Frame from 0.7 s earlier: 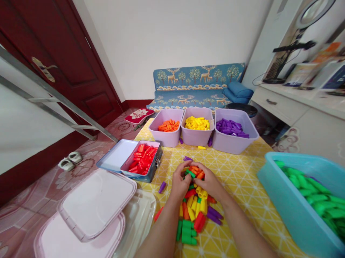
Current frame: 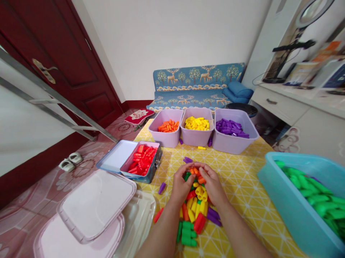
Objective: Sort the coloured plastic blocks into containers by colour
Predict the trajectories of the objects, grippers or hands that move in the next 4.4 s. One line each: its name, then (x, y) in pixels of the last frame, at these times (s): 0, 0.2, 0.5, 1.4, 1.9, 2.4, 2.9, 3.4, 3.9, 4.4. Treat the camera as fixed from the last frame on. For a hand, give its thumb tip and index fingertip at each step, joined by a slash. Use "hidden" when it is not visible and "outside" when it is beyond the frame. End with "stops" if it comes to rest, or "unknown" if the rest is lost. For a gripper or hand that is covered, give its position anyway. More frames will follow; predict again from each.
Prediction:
pile of mixed coloured blocks: (195, 206) (195, 206) (195, 206) (198, 200) (198, 194) (195, 198) stops
wide yellow block: hidden hidden hidden hidden hidden (191, 171) (192, 170) (199, 165) (201, 118) hidden
single yellow block: (202, 148) (202, 148) (202, 148) (202, 148) (202, 148) (202, 148) (202, 148) (202, 148) (202, 148) (184, 152)
wide green block: (188, 234) (188, 234) (188, 234) (193, 234) (188, 225) stops
left hand: (194, 174)/(194, 165) (188, 169)/(188, 166) (191, 170)/(192, 164) (207, 251)/(195, 195) (205, 197)/(197, 174) (197, 175)/(196, 165) (189, 167)/(192, 164) (183, 165)/(186, 162) (183, 167)/(183, 160) (188, 172)/(182, 157)
right hand: (201, 167)/(195, 164) (202, 167)/(195, 164) (203, 166)/(195, 163) (206, 166)/(197, 165) (208, 165)/(196, 165) (201, 167)/(196, 163) (194, 173)/(193, 164) (205, 166)/(204, 164) (207, 144)/(206, 140) (193, 163)/(184, 158)

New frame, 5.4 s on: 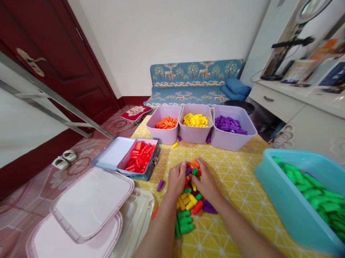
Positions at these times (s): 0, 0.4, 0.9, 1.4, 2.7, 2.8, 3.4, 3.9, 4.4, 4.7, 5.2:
orange block: (194, 165) (192, 162) (194, 163) (193, 164) (185, 165) (185, 165) (189, 160) (194, 165) (199, 168) (203, 158) (193, 168)
red block: hidden hidden hidden hidden (185, 183) (185, 183) (202, 159) (202, 161) (202, 164) (202, 165) hidden
left hand: (185, 162)/(191, 162) (181, 160)/(189, 159) (182, 161)/(190, 164) (183, 161)/(188, 166) (178, 160)/(182, 167) (177, 160)/(182, 166) (184, 161)/(186, 160) (190, 166)/(189, 163) (186, 165)/(187, 163) (186, 164)/(187, 162) (189, 164)/(191, 162)
right hand: (192, 175)/(195, 159) (196, 166)/(194, 157) (193, 168)/(192, 158) (193, 169)/(191, 160) (189, 186)/(184, 182) (189, 188)/(182, 182) (203, 161)/(202, 157) (201, 162)/(200, 158) (201, 166)/(198, 164) (206, 157)/(203, 155) (195, 171)/(195, 165)

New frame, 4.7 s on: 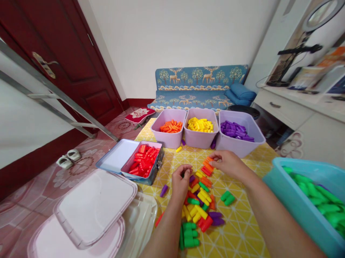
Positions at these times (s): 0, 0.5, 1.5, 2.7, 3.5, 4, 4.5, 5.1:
orange block: (208, 164) (198, 174) (196, 170) hidden hidden hidden hidden hidden
red block: (206, 171) hidden hidden hidden hidden (206, 170) (202, 158) (202, 158)
left hand: (190, 169)/(192, 167) (194, 170)/(196, 168) (195, 172)/(194, 165) (184, 168)/(183, 163) (184, 168)/(184, 163) (185, 169)/(185, 164) (189, 171)/(191, 168) (191, 172)/(195, 167)
right hand: (211, 163)/(208, 161) (199, 177)/(199, 171) (202, 174)/(202, 165) (185, 155)/(176, 151) (187, 155)/(188, 157) (210, 171)/(207, 166) (197, 178)/(195, 170) (207, 202)/(201, 190)

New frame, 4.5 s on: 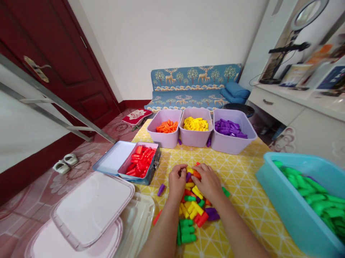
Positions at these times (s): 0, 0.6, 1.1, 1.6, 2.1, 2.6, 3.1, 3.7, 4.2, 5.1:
yellow block: hidden (197, 190) (198, 177) (197, 175) (198, 170) (198, 181) (194, 175) (192, 171) (195, 173) hidden
left hand: (185, 169)/(188, 166) (188, 170)/(191, 165) (192, 180)/(195, 165) (192, 177)/(195, 167) (193, 172)/(191, 164) (182, 171)/(189, 173) (188, 170)/(191, 171) (187, 168)/(189, 168) (189, 168)/(191, 167) (188, 178)/(193, 167)
right hand: (193, 176)/(192, 169) (203, 199)/(197, 188) (206, 178)/(197, 165) (200, 175)/(195, 167) (200, 170)/(196, 165) (204, 169)/(204, 172) (198, 177)/(197, 175) (199, 178)/(199, 174) (198, 176)/(194, 171) (199, 170)/(194, 170)

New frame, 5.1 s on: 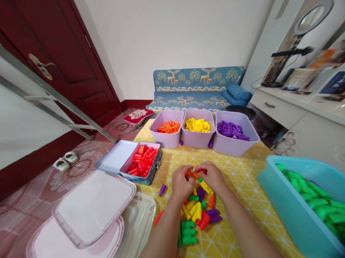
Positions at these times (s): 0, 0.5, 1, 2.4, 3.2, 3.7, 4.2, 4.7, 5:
red block: (201, 171) (194, 177) hidden hidden hidden hidden hidden hidden hidden
orange block: (192, 174) (182, 168) (179, 167) (196, 179) (194, 171) (195, 170) (195, 171) (183, 162) (171, 130)
left hand: (190, 179)/(195, 169) (184, 171)/(185, 165) (181, 168)/(181, 163) (194, 183)/(200, 177) (194, 173)/(197, 167) (193, 170)/(195, 166) (198, 172)/(195, 165) (185, 161)/(181, 158) (173, 130)/(169, 130)
right hand: (201, 172)/(195, 171) (196, 177)/(195, 175) (190, 194)/(187, 190) (204, 185)/(202, 184) (198, 175)/(195, 166) (199, 172)/(197, 168) (201, 171)/(197, 169) (205, 169)/(201, 166) (205, 169)/(201, 166)

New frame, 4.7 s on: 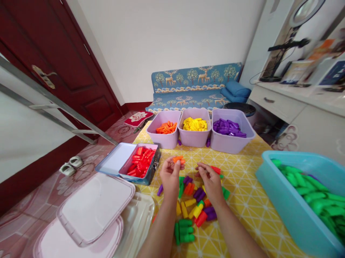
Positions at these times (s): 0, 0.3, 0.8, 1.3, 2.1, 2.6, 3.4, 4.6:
pile of mixed coloured blocks: (194, 202) (194, 202) (194, 202) (194, 202) (197, 197) (203, 180) (199, 181) (203, 183)
orange block: (178, 161) (165, 130) hidden hidden hidden hidden hidden hidden
wide green block: (185, 231) (185, 231) (185, 231) (185, 231) (190, 219) (191, 208) (191, 192) (192, 196)
left hand: (180, 160)/(177, 157) (167, 130)/(164, 130) (189, 176)/(188, 162) outside/(180, 212) (200, 219)/(185, 188) (207, 190)/(203, 168) (189, 173)/(191, 169) (193, 174)/(194, 176)
right hand: (200, 167)/(198, 164) (200, 167)/(198, 164) (202, 167)/(198, 164) (202, 167)/(198, 165) (213, 167)/(205, 165) (206, 169)/(200, 164) (210, 186)/(205, 182) (216, 151)/(219, 144)

